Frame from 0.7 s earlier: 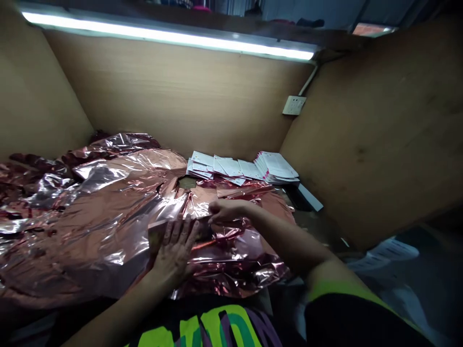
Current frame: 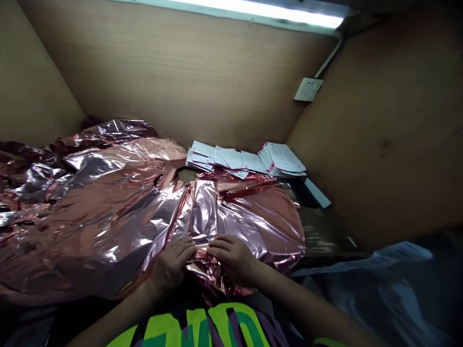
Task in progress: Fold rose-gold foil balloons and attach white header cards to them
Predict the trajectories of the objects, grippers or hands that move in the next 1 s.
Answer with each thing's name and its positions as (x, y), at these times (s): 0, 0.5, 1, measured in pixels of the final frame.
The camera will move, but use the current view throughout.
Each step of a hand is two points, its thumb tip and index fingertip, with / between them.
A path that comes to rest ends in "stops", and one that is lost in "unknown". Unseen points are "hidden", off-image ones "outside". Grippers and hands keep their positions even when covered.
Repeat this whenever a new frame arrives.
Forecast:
left hand: (190, 259)/(200, 249) (199, 239)/(194, 253) (187, 268)/(206, 253)
right hand: (218, 260)/(206, 253) (205, 249)/(209, 226) (218, 265)/(206, 252)

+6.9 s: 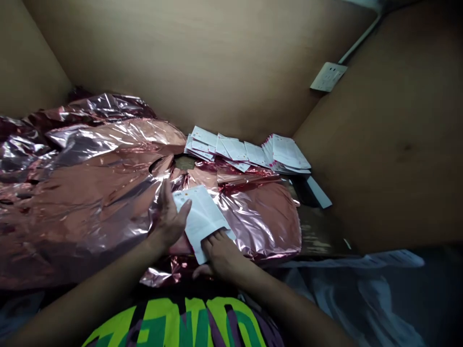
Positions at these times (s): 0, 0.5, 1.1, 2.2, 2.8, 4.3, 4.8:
left hand: (197, 199)/(191, 184) (209, 222)/(212, 205) (209, 224)/(210, 204) (210, 226)/(210, 206) (192, 264)/(199, 248) (69, 200)/(83, 180) (75, 207)/(42, 181)
right hand: (189, 272)/(198, 240) (214, 240)/(211, 236) (220, 233)/(213, 231) (218, 239)/(209, 226) (211, 259)/(208, 252) unknown

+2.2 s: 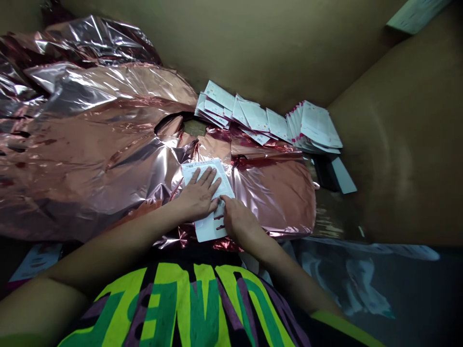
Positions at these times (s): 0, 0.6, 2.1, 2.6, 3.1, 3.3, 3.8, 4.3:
rose-gold foil balloon: (98, 149) (98, 149) hidden hidden (231, 211) (230, 215) (218, 190) (227, 188)
left hand: (219, 199)/(220, 179) (198, 235)/(207, 220) (64, 158)/(76, 137) (66, 167)/(15, 130) (149, 228)/(153, 195) (152, 228)/(138, 187) (150, 221)/(126, 181) (179, 249)/(193, 214)
right hand: (228, 214)/(219, 200) (219, 233)/(216, 226) unknown

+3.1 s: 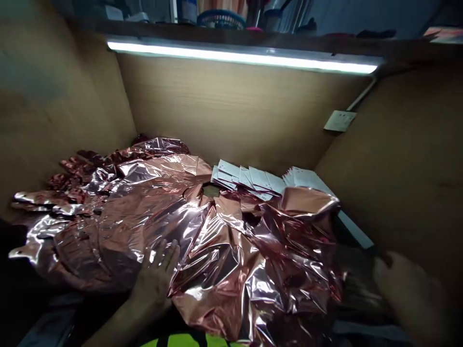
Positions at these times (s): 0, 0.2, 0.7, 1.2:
rose-gold foil balloon: (250, 265) (250, 268) (236, 242) (244, 239)
left hand: (174, 287)/(180, 249) (176, 286)/(169, 242) (175, 278)/(162, 236) (209, 298)/(219, 262)
right hand: (356, 238)/(351, 246) (258, 214)/(257, 216) (238, 186)/(236, 192) (279, 169)/(269, 173)

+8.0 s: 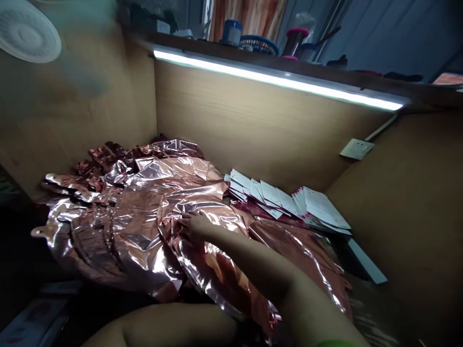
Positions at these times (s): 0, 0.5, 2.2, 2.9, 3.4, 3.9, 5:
rose-gold foil balloon: (210, 251) (213, 255) (211, 249) (227, 250) (236, 263) (244, 254) (251, 265)
right hand: (179, 233)/(179, 224) (200, 211)/(194, 207) (267, 315)/(270, 314) (248, 235)/(237, 228) (262, 300)/(251, 288) (280, 278)/(280, 291) (295, 292)/(298, 301)

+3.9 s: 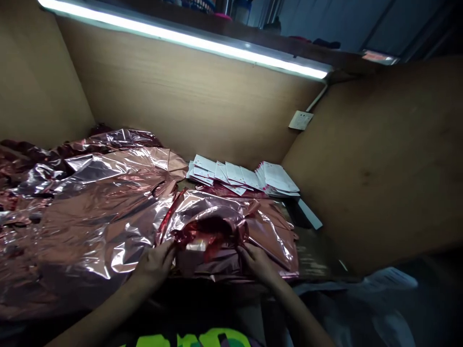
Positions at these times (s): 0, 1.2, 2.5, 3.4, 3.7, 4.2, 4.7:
rose-gold foil balloon: (206, 236) (212, 245) (212, 250) (205, 240) (209, 252) (210, 252) (206, 248)
right hand: (239, 248)/(240, 259) (250, 257)/(254, 263) (244, 239)/(244, 244) (219, 229)/(222, 227) (221, 239)/(218, 229) (221, 263)/(218, 267) (212, 291)/(204, 257)

